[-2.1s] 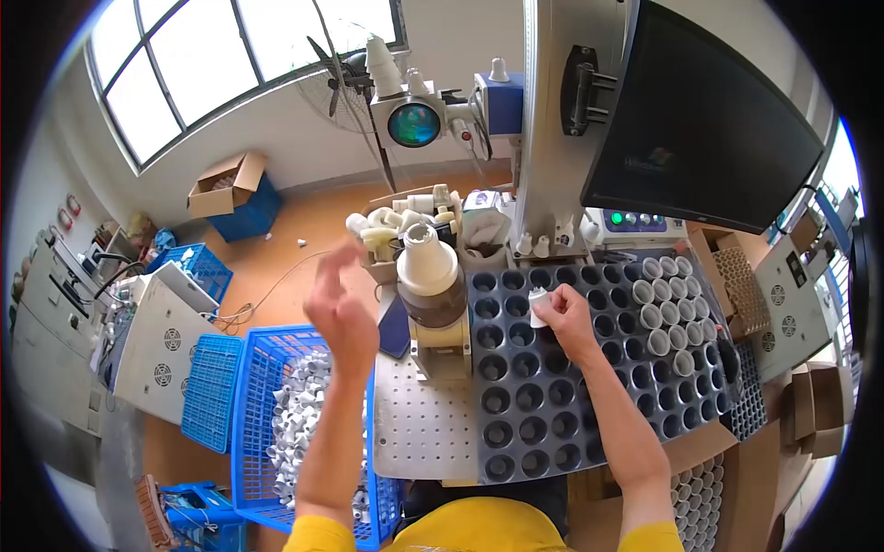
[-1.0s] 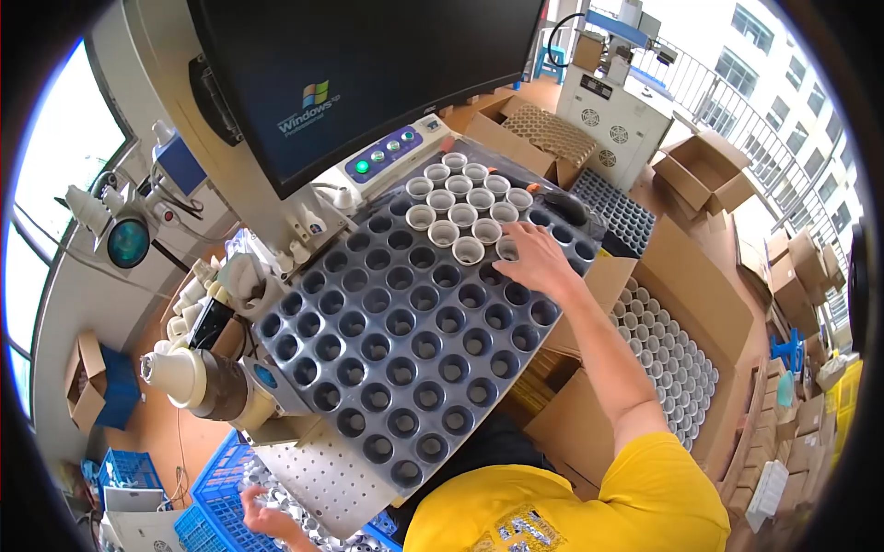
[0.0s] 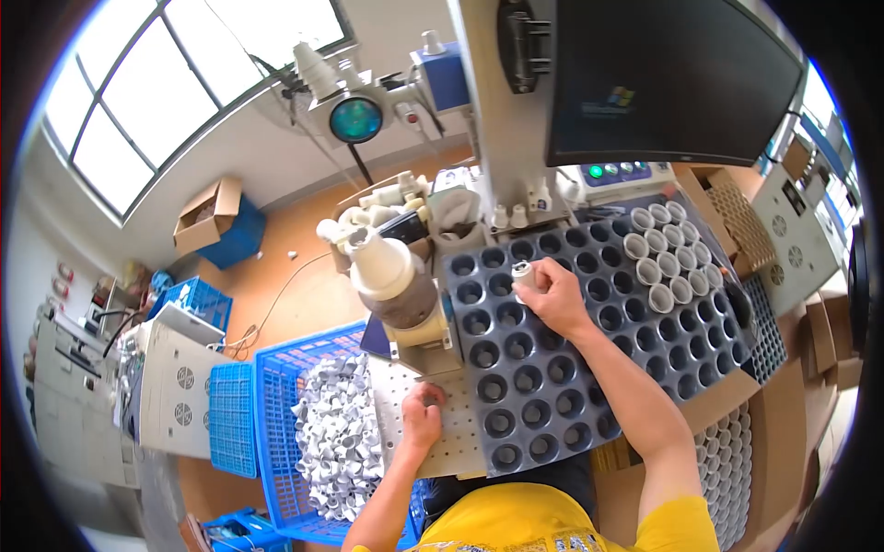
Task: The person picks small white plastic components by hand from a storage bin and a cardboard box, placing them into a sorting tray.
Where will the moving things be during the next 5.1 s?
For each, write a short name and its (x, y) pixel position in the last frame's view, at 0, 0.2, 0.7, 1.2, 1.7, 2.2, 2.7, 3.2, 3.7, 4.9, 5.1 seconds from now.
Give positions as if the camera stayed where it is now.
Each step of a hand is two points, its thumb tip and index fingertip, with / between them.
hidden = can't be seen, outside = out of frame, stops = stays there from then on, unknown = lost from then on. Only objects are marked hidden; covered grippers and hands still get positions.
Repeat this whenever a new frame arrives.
white plastic lamp cup: (373, 254) (373, 254) (373, 254) (373, 254) (373, 254) (350, 262) (281, 415) hidden hidden hidden hidden
white plastic lamp cup: (525, 277) (523, 278) (524, 279) (524, 280) (524, 280) (457, 236) (376, 261) (372, 254) stops
white plastic lamp cup: (675, 213) (675, 213) (675, 213) (675, 213) (675, 213) (675, 213) hidden hidden hidden (611, 346) (613, 347)
white plastic lamp cup: (642, 218) (642, 218) (642, 218) (642, 218) (642, 218) (642, 218) (641, 219) (640, 219) (646, 216) (554, 334) (554, 334)
left hand: (429, 410)/(439, 400) (428, 410)/(438, 400) (429, 410)/(439, 399) (429, 410)/(438, 400) (417, 409)/(427, 399) (321, 240)/(358, 245) (273, 403)/(275, 400) (418, 451)/(426, 437) (432, 446)/(439, 431) (396, 442)/(403, 424) (336, 402)/(342, 381)
right hand: (519, 288)/(540, 283) (519, 288)/(545, 288) (520, 287)/(545, 287) (520, 288)/(546, 288) (521, 287)/(547, 287) (454, 233)/(492, 246) (380, 278)/(406, 266) (648, 218)/(662, 198) (656, 222)/(663, 203) (602, 358)/(613, 333) (610, 359)/(616, 332)

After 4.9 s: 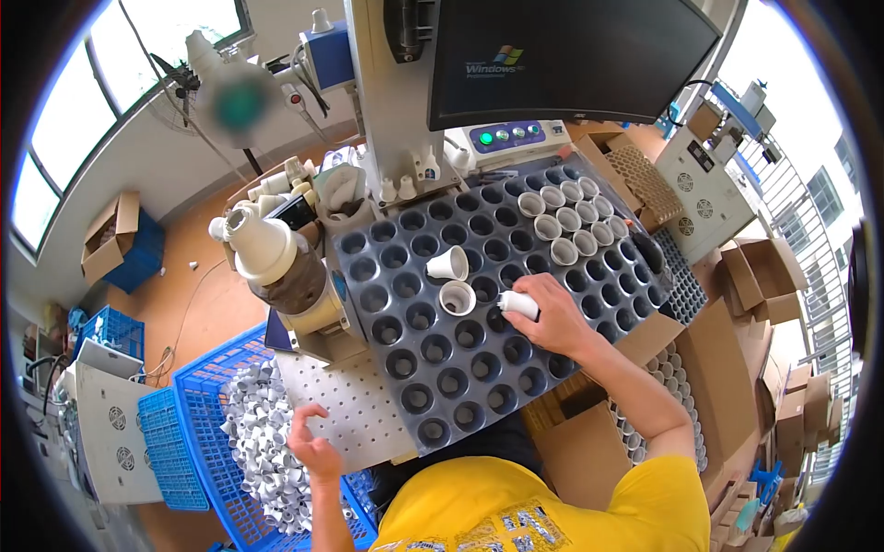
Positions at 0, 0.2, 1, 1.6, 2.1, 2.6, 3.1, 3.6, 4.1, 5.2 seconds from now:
white plastic lamp cup: (253, 236) (253, 236) (253, 236) (162, 358) hidden hidden hidden hidden hidden hidden
white plastic lamp cup: (518, 304) (521, 303) (504, 266) (256, 236) stops
white plastic lamp cup: (449, 264) (449, 264) (449, 264) (449, 264) (440, 264) (441, 224) (445, 228) stops
left hand: (319, 437)/(322, 418) (247, 405)/(249, 382) (170, 275)/(191, 253) (143, 366)/(159, 349) (235, 444)/(233, 428) (361, 415)/(370, 395) stops
right hand: (511, 315)/(518, 289) (520, 316)/(520, 288) (496, 282)/(501, 255) (239, 260)/(251, 227) (432, 267)/(435, 245) (432, 235)/(443, 213) (434, 237)/(445, 218) stops

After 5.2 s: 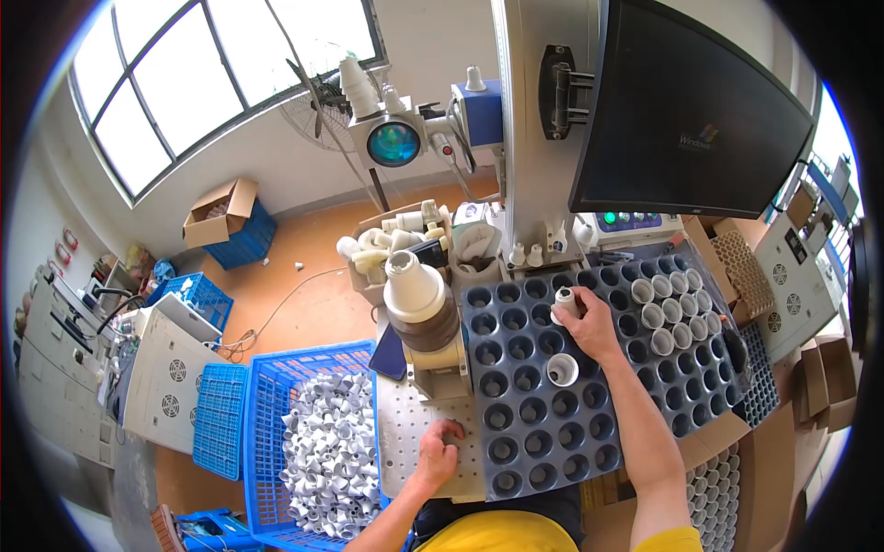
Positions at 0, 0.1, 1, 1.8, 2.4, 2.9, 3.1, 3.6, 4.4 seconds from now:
white plastic lamp cup: (409, 277) (409, 277) (283, 376) hidden hidden hidden hidden hidden hidden
white plastic lamp cup: (565, 304) (565, 304) (407, 274) stops
white plastic lamp cup: (562, 370) (562, 370) (562, 370) (546, 319) stops
left hand: (445, 448)/(458, 435) (441, 448)/(455, 436) (258, 378)/(278, 372) (435, 435)/(446, 425) (437, 433)/(447, 423) (437, 433)/(447, 423) (437, 433)/(448, 423) (438, 432)/(449, 423) (361, 383)/(381, 373)
right hand: (558, 310)/(566, 297) (558, 310)/(566, 297) (393, 301)/(402, 269) (551, 333)/(559, 309) (535, 320)/(558, 318) stops

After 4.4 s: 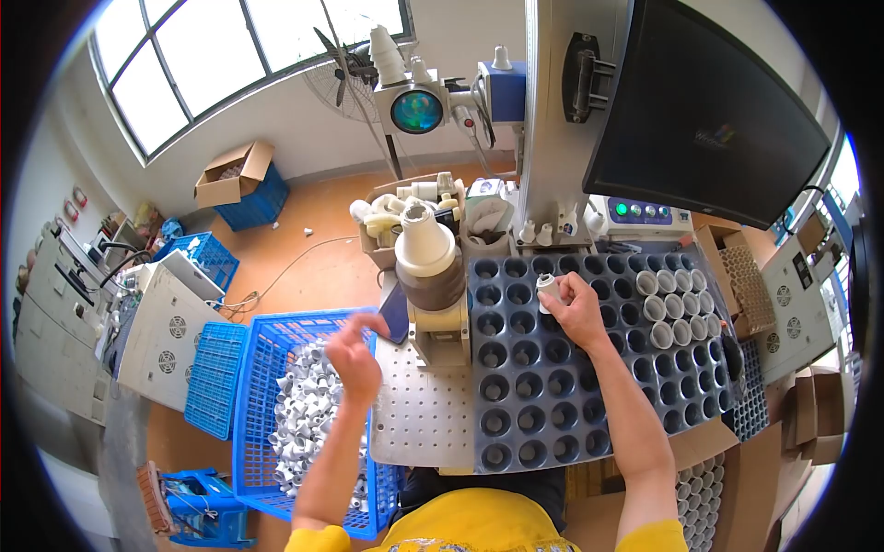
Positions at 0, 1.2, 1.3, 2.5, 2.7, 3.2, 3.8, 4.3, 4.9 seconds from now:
white plastic lamp cup: (548, 291) (421, 232) (421, 232) (421, 232) (421, 232) (421, 232) (421, 232) (421, 232) (290, 375)
white plastic lamp cup: (646, 283) (646, 281) (646, 281) (554, 315) (562, 327) (596, 358) (604, 357) (597, 301) (422, 231)
white plastic lamp cup: (666, 282) hidden hidden (573, 295) (584, 301) (585, 323) stops
left hand: (362, 337)/(383, 330) (326, 400)/(333, 398) (376, 410)/(383, 401) (422, 409)/(433, 401) (422, 410)/(435, 401) (421, 410)/(435, 400) (350, 355)/(365, 343) (363, 205)/(398, 207) (270, 366)/(283, 367)
right hand: (544, 296)/(564, 298) (619, 283)/(638, 260) (635, 288)/(653, 271) (550, 336)/(569, 303) (560, 349)/(581, 315) (587, 374)/(606, 343) (598, 364)/(614, 343) (587, 314)/(604, 285) (408, 255)/(433, 222)

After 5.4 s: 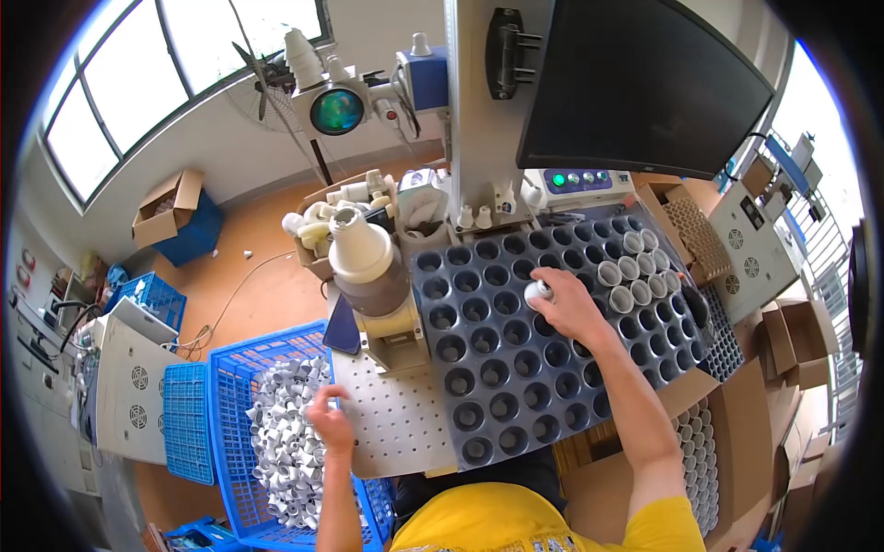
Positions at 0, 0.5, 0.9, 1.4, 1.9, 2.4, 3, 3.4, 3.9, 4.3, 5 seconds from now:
white plastic lamp cup: (355, 236) (355, 236) (355, 236) (355, 236) (355, 236) (355, 236) (362, 234) (240, 362) hidden hidden hidden
white plastic lamp cup: (539, 293) (492, 262) (492, 265) (493, 265) (493, 266) (494, 266) (465, 205) (358, 233) stops
white plastic lamp cup: (660, 259) (660, 259) (660, 259) (660, 259) (660, 259) (660, 259) (660, 259) (660, 259) (660, 259) (660, 259) (624, 265)
left hand: (335, 415)/(342, 399) (389, 410)/(397, 400) (389, 410)/(399, 399) (389, 410)/(399, 399) (389, 410)/(399, 399) (374, 406)/(385, 399) (323, 216)/(349, 216) (217, 360)/(236, 363) (251, 404)/(254, 394) (387, 424)/(391, 412) (396, 423)/(404, 411)
right hand: (535, 302)/(536, 273) (484, 271)/(494, 240) (489, 269)/(496, 250) (490, 269)/(496, 251) (490, 269)/(497, 251) (492, 269)/(497, 251) (466, 203)/(465, 190) (343, 254)/(355, 216) (490, 286)/(500, 249) (668, 288)/(676, 264) (668, 283)/(659, 271)

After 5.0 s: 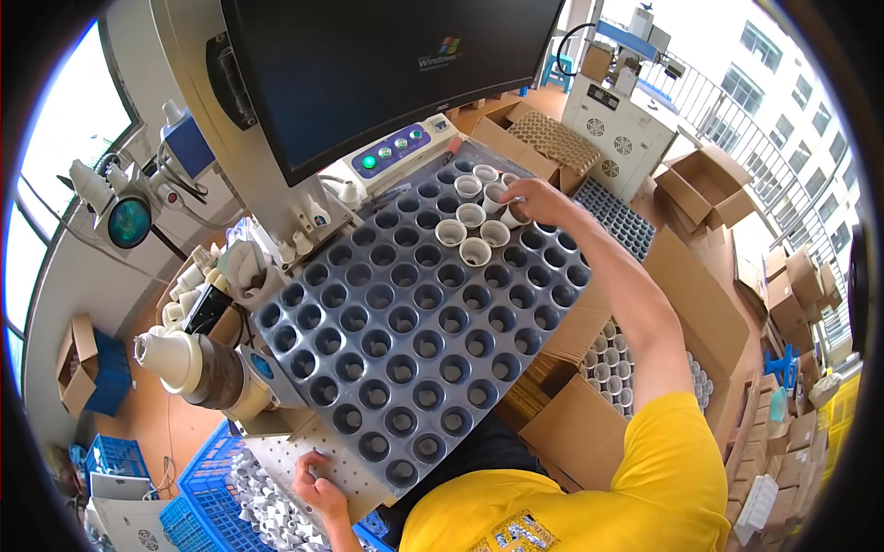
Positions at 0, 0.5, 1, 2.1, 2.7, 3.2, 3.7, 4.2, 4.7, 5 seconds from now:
white plastic lamp cup: (160, 353) (160, 353) (160, 353) (160, 353) (213, 501) hidden hidden hidden hidden hidden
white plastic lamp cup: hidden hidden (429, 319) (364, 286) (172, 354) stops
white plastic lamp cup: (495, 195) (395, 272) (316, 352) (316, 352) (308, 343) (301, 335) (303, 329) stops
white plastic lamp cup: (517, 214) (424, 291) (360, 353) stops
white plastic lamp cup: (459, 217) (414, 246) (379, 287) stops
left hand: (322, 480)/(323, 464) (323, 478)/(324, 461) (323, 481)/(323, 463) (124, 375)/(136, 350) (197, 508)/(198, 497) (290, 495)/(284, 476) (293, 482)/(291, 466) stops
right hand: (521, 208)/(506, 202) (433, 281)/(417, 276) (429, 334)/(414, 311) (360, 306)/(377, 294) (172, 378)/(191, 359) (300, 353)/(290, 328) (294, 346)/(294, 323) stops

